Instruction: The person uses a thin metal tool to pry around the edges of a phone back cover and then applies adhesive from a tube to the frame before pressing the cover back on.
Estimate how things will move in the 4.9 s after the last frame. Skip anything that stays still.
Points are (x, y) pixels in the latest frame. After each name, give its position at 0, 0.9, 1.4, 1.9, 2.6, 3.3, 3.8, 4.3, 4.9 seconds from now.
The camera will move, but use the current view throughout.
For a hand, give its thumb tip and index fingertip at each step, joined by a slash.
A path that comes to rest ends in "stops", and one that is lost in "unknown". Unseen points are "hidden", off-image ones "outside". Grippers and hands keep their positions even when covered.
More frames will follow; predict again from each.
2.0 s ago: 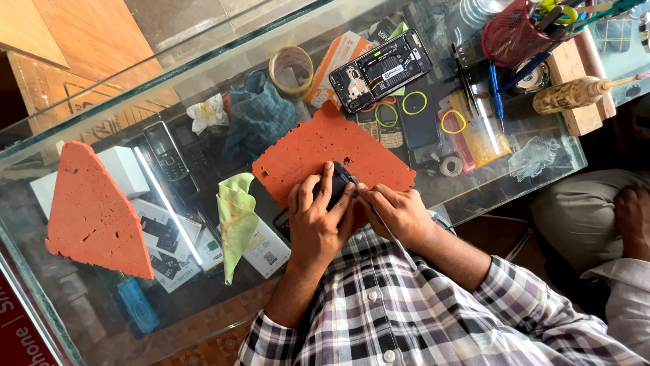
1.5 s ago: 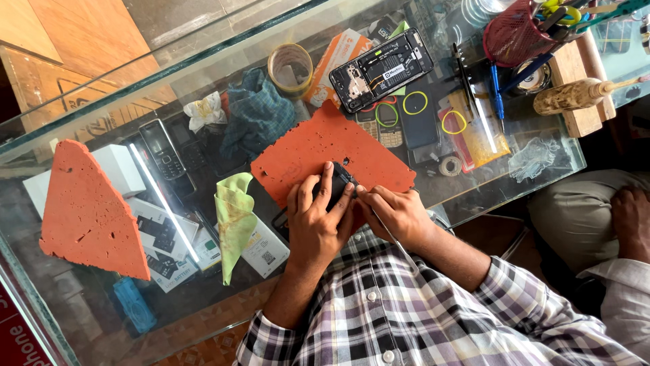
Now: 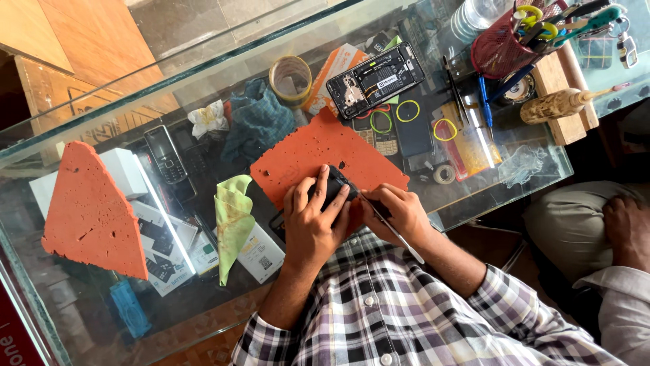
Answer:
thin metal pry tool: (392, 228) (389, 227) (384, 224) (380, 221) (382, 221) (386, 222) (377, 212) (384, 205) (364, 213)
left hand: (347, 203)/(345, 185) (344, 203)/(335, 184) (345, 202)/(336, 184) (345, 201)/(337, 182) (345, 202)/(337, 183) (345, 202)/(337, 184) (346, 201)/(338, 184) (339, 175)/(331, 173) (338, 172)/(331, 172)
right hand: (362, 202)/(366, 195) (362, 201)/(360, 194) (359, 200)/(356, 191) (358, 197)/(355, 187) (358, 198)/(356, 186) (360, 197)/(357, 184) (354, 195)/(352, 182) (369, 186)/(361, 180) (351, 202)/(348, 192)

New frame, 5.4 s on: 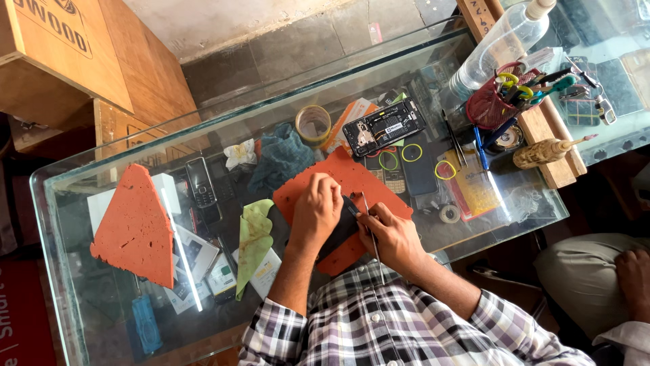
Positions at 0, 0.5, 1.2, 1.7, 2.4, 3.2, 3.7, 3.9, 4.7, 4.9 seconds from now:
black phone back cover: (332, 232) (327, 231) (331, 229) (330, 229) (332, 233) (333, 220) (333, 220) (333, 220) (333, 220) (334, 210)
thin metal pry tool: (374, 240) (373, 233) (373, 235) (372, 235) (374, 240) (395, 230) (400, 236) (393, 231) (376, 238) (389, 247)
left hand: (338, 187)/(332, 187) (292, 172)/(286, 192) (350, 204)/(342, 192) (342, 190)/(331, 193) (335, 213)/(316, 187) (350, 235)/(338, 204) (351, 235)/(338, 204) (351, 236)/(338, 204) (326, 236)/(304, 211) (321, 221)/(312, 204)
right hand: (363, 226)/(360, 218) (363, 224)/(361, 216) (363, 223)/(360, 214) (361, 224)/(359, 215) (365, 229)/(363, 224) (368, 212)/(364, 204) (373, 217)/(369, 211) (367, 213)/(364, 204) (362, 241)/(360, 218) (371, 239)/(365, 218)

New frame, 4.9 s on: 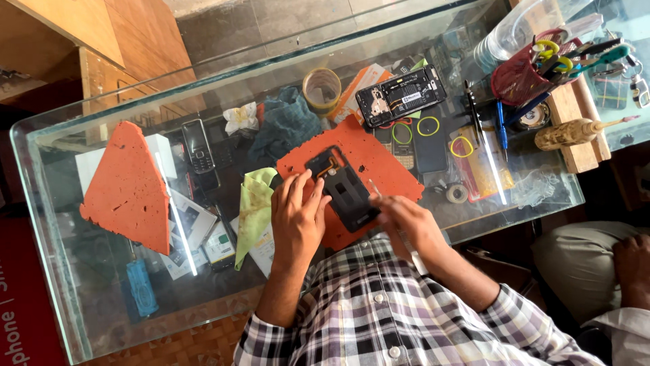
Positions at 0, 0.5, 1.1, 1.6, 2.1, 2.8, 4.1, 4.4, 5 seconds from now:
thin metal pry tool: (399, 230) (424, 245) (402, 242) (403, 244) (404, 238) (406, 239) (399, 235) (392, 229) (411, 229)
left hand: (328, 199)/(319, 181) (373, 221)/(366, 192) (370, 218)/(367, 200) (369, 218)/(366, 200) (369, 218)/(367, 200) (368, 218)/(367, 201) (368, 217)/(366, 199) (370, 216)/(368, 198) (371, 196)/(362, 182)
right hand: (380, 220)/(376, 198) (396, 217)/(392, 203) (385, 219)/(378, 202) (384, 215)/(380, 209) (382, 212)/(380, 199) (386, 211)/(381, 200) (378, 209)/(374, 197) (378, 210)/(373, 196) (384, 200)/(382, 189)

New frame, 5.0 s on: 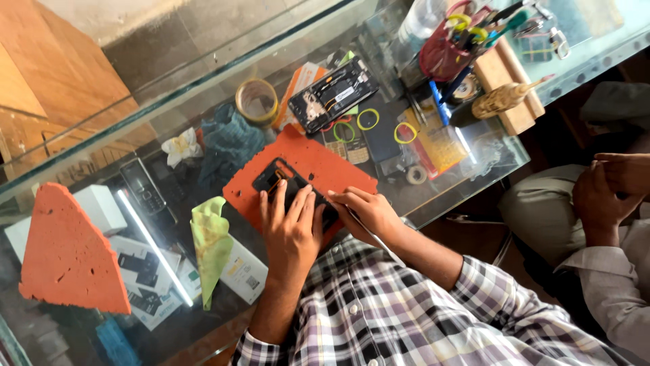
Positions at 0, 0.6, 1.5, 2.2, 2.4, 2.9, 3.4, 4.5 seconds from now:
black phone back cover: (296, 195) (290, 209) (284, 215) (293, 211) (292, 210) (290, 207) stops
thin metal pry tool: (368, 230) (404, 227) (420, 220) (378, 252) (372, 253) (367, 245) (362, 244) (359, 236)
left hand: (322, 206)/(311, 194) (312, 194)/(302, 198) (284, 197)/(277, 191) (328, 233)/(295, 192) stops
right hand: (337, 207)/(332, 197) (383, 202)/(377, 194) (390, 201)/(389, 193) (346, 228)/(343, 224) (342, 227)/(337, 223) (338, 221)/(338, 220) (334, 222)/(331, 218) (329, 217)/(331, 214)

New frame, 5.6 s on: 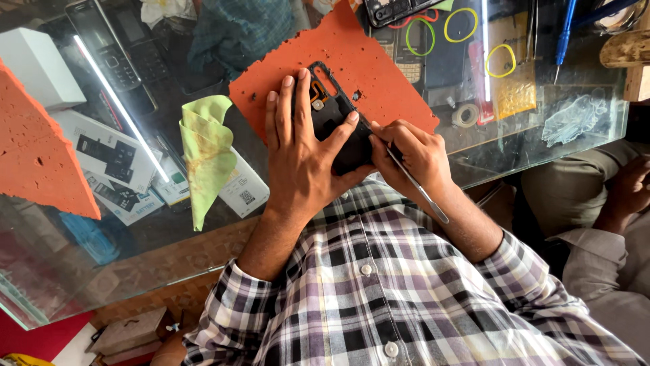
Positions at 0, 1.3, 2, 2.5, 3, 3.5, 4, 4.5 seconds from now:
thin metal pry tool: (408, 176) (400, 169) (410, 171) (406, 171) (403, 170) (403, 172) (401, 174) (394, 165)
right hand: (375, 139)/(377, 132) (370, 129)/(374, 128) (375, 127)/(383, 131) (373, 127)/(377, 130) (370, 129)/(375, 128) (371, 129)/(375, 131) (368, 126)/(376, 130) (366, 127)/(370, 124)

